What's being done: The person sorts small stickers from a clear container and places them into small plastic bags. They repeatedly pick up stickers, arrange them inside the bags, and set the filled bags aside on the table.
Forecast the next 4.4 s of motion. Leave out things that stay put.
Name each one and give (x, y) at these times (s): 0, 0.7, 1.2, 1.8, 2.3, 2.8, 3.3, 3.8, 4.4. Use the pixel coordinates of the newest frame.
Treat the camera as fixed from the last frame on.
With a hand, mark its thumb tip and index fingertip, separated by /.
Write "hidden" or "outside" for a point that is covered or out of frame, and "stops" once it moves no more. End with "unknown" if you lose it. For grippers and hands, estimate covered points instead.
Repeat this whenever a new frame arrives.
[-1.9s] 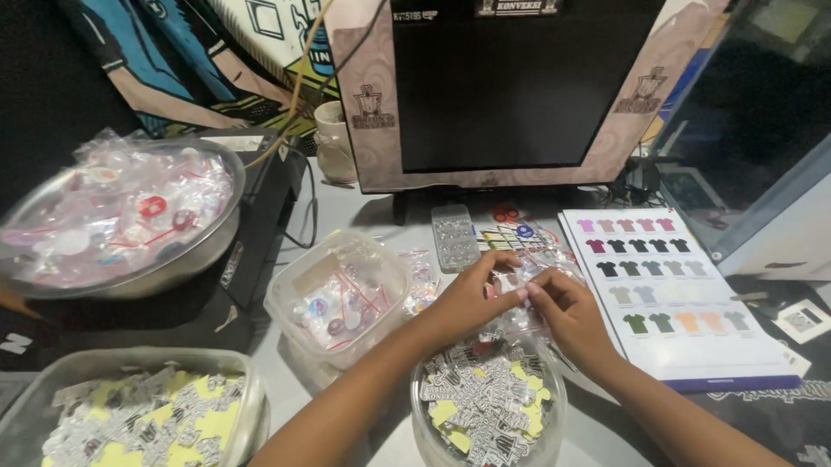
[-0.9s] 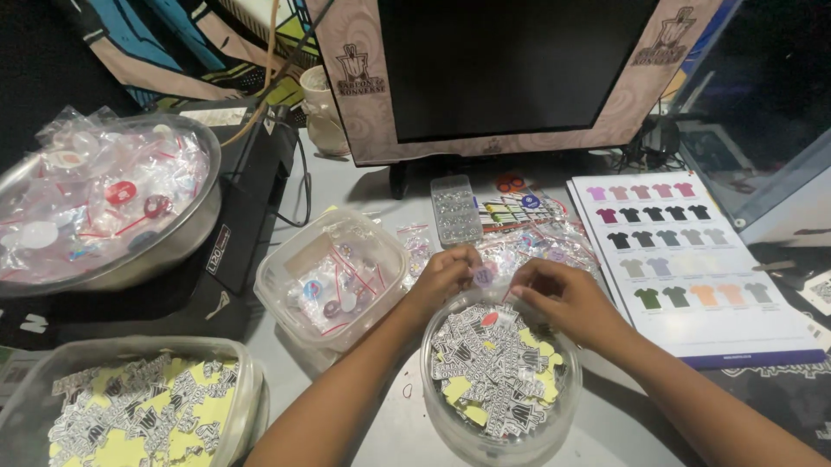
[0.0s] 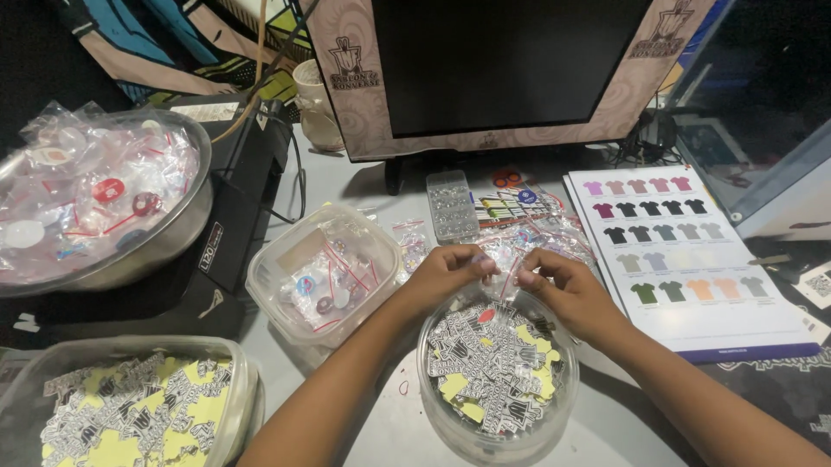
black-and-white logo sticker: hidden hidden hidden hidden hidden (516, 322) (527, 254) (523, 271) (516, 269)
left hand: (495, 265)/(495, 276) (515, 310)/(520, 253) (512, 296)/(515, 253) (509, 294)/(508, 256) (509, 282)/(505, 249) (507, 280)/(505, 246) (515, 286)/(513, 239) (511, 293)/(517, 247) (516, 298)/(518, 249)
right hand: (519, 276)/(519, 281) (520, 274)/(526, 285) (513, 286)/(514, 275) (507, 306)/(512, 295) (505, 324)/(503, 310) (513, 304)/(514, 305) (545, 252)/(542, 243) (534, 267)/(529, 257) (518, 277)/(513, 255)

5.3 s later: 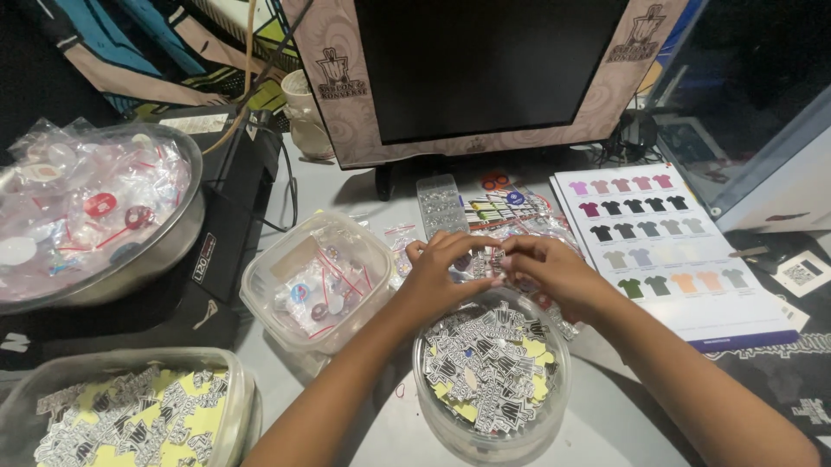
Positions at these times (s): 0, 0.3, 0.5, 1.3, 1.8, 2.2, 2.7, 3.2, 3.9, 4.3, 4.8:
black-and-white logo sticker: hidden hidden hidden hidden hidden hidden hidden (497, 317) (494, 260) (488, 263) (489, 266)
left hand: (496, 286)/(497, 243) (498, 290)/(502, 245) (502, 293)/(505, 246) (499, 287)/(500, 242) (496, 281)/(491, 242) (498, 285)/(494, 243) (488, 275)/(479, 236) (486, 279)/(478, 238) (488, 286)/(485, 243) (486, 289)/(490, 245) (494, 292)/(495, 248)
right hand: (507, 264)/(499, 262) (494, 278)/(488, 266) (480, 271)/(491, 271) (491, 270)/(487, 271) unknown

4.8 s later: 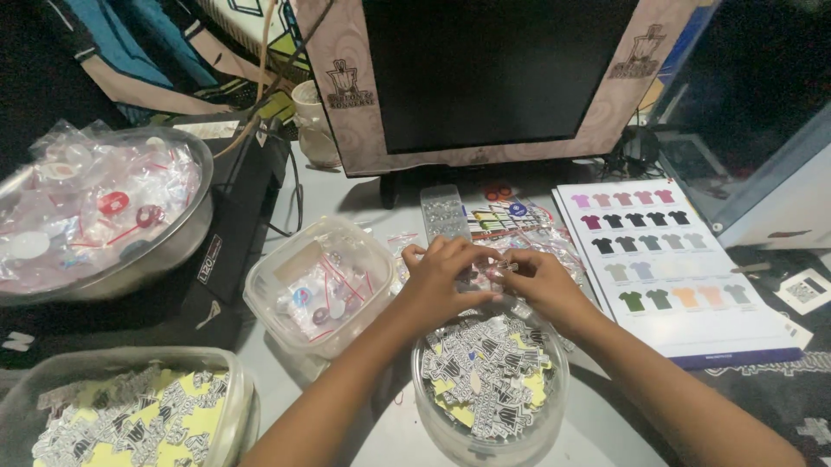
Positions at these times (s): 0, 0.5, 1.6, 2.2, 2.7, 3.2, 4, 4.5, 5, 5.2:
small zip bag with purple badge: (475, 276) (476, 277) (476, 281) (473, 265) (481, 269) (487, 271) (489, 273) (490, 269) (491, 274) (494, 278)
black-and-white logo sticker: (491, 274) (487, 275) (484, 280) (468, 264) (479, 269) hidden hidden hidden hidden hidden
left hand: (495, 299)/(497, 255) (497, 300)/(499, 255) (497, 304)/(501, 255) (489, 274)/(484, 241) (470, 265)/(479, 245) (476, 267)/(483, 245) (484, 270)/(480, 245) (482, 266)/(481, 254) (482, 267)/(481, 256) (489, 270)/(486, 261)
right hand: (486, 281)/(489, 276) (488, 284)/(492, 281) (488, 280)/(486, 272) (505, 282)/(491, 271) (500, 273)/(498, 265) (499, 276)/(501, 269) (498, 279)/(497, 273) (508, 266)/(503, 257) (509, 278)/(502, 268) (503, 279)/(501, 269)

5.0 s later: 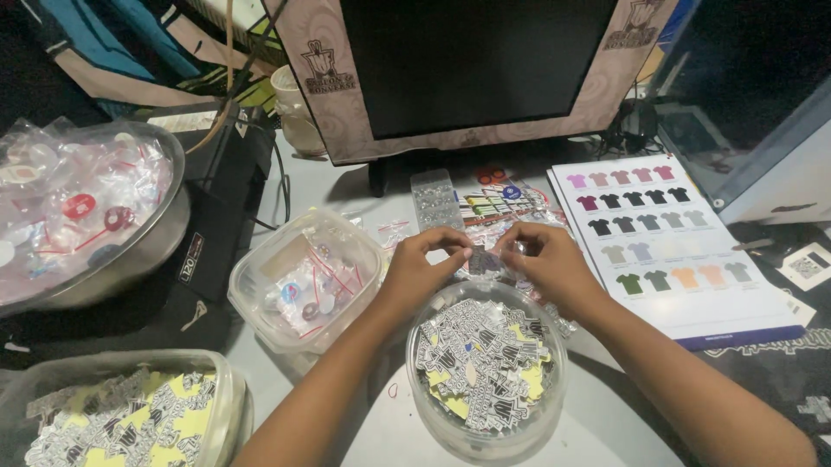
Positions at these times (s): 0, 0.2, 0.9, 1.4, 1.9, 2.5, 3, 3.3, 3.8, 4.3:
small zip bag with purple badge: (482, 262) (485, 267) (479, 255) (479, 262) (448, 248) (457, 248) (470, 251) (479, 261) stops
black-and-white logo sticker: hidden hidden hidden hidden (479, 321) (516, 276) (509, 249) stops
left hand: (473, 255)/(472, 244) (480, 259)/(477, 249) (466, 245)/(464, 238) (486, 282)/(492, 239) (476, 249)/(456, 214) (481, 255)/(462, 222) (483, 271)/(488, 229) (485, 280)/(498, 239) stops
right hand: (500, 266)/(493, 256) (494, 267)/(492, 257) (490, 249)/(485, 249) (491, 259)/(487, 253) (478, 338)/(472, 308) (513, 264)/(516, 265) (508, 262)/(505, 245) (510, 266)/(508, 251) (501, 263)/(498, 260) (498, 268)/(492, 256)

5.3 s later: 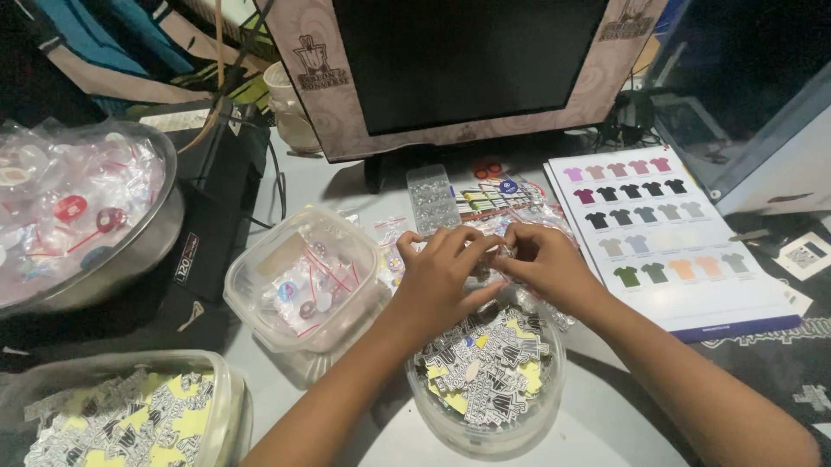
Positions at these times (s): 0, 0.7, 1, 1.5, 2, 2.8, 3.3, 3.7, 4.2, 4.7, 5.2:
left hand: (498, 285)/(499, 240) (484, 251)/(478, 220) (472, 248)/(478, 232) (480, 250)/(480, 238) (473, 241)/(469, 236) (474, 245)/(472, 237) (462, 246)/(466, 217) (464, 246)/(467, 212) (466, 248)/(471, 214) (469, 252)/(474, 228) (470, 253)/(477, 229)
right hand: (498, 270)/(506, 258) (495, 259)/(508, 257) (498, 252)/(511, 250) (500, 255)/(507, 252) (494, 251)/(495, 244) (493, 263)/(496, 254) (500, 258)/(498, 246) (499, 253)/(503, 246) (508, 255)/(503, 243) (508, 262)/(497, 248) (513, 265)/(503, 251)

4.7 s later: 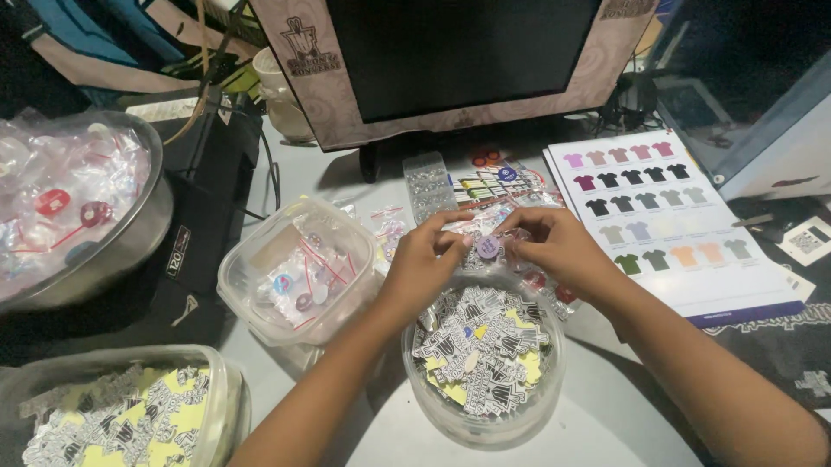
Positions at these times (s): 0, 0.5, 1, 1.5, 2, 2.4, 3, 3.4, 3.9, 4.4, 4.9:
small zip bag with purple badge: (487, 248) (486, 249) (483, 248) (472, 236) (497, 260) (497, 260) (497, 260) (497, 260) hidden hidden hidden
left hand: (467, 242)/(472, 218) (468, 244)/(475, 219) (469, 238)/(473, 220) (449, 227)/(462, 222) (455, 235)/(470, 213) (320, 233)/(313, 213) (325, 275)/(318, 255) (325, 260)/(340, 251) (488, 260)/(481, 253) (489, 251)/(482, 250) (495, 279)/(484, 228)
right hand: (507, 252)/(496, 238) (512, 256)/(502, 241) (494, 262)/(494, 243) (496, 228)/(490, 226) (549, 200)/(552, 173) (537, 247)/(539, 226) (531, 270)/(539, 255) (528, 274)/(523, 267) (492, 282)/(492, 277) (494, 269)/(497, 278) (499, 260)/(506, 270)

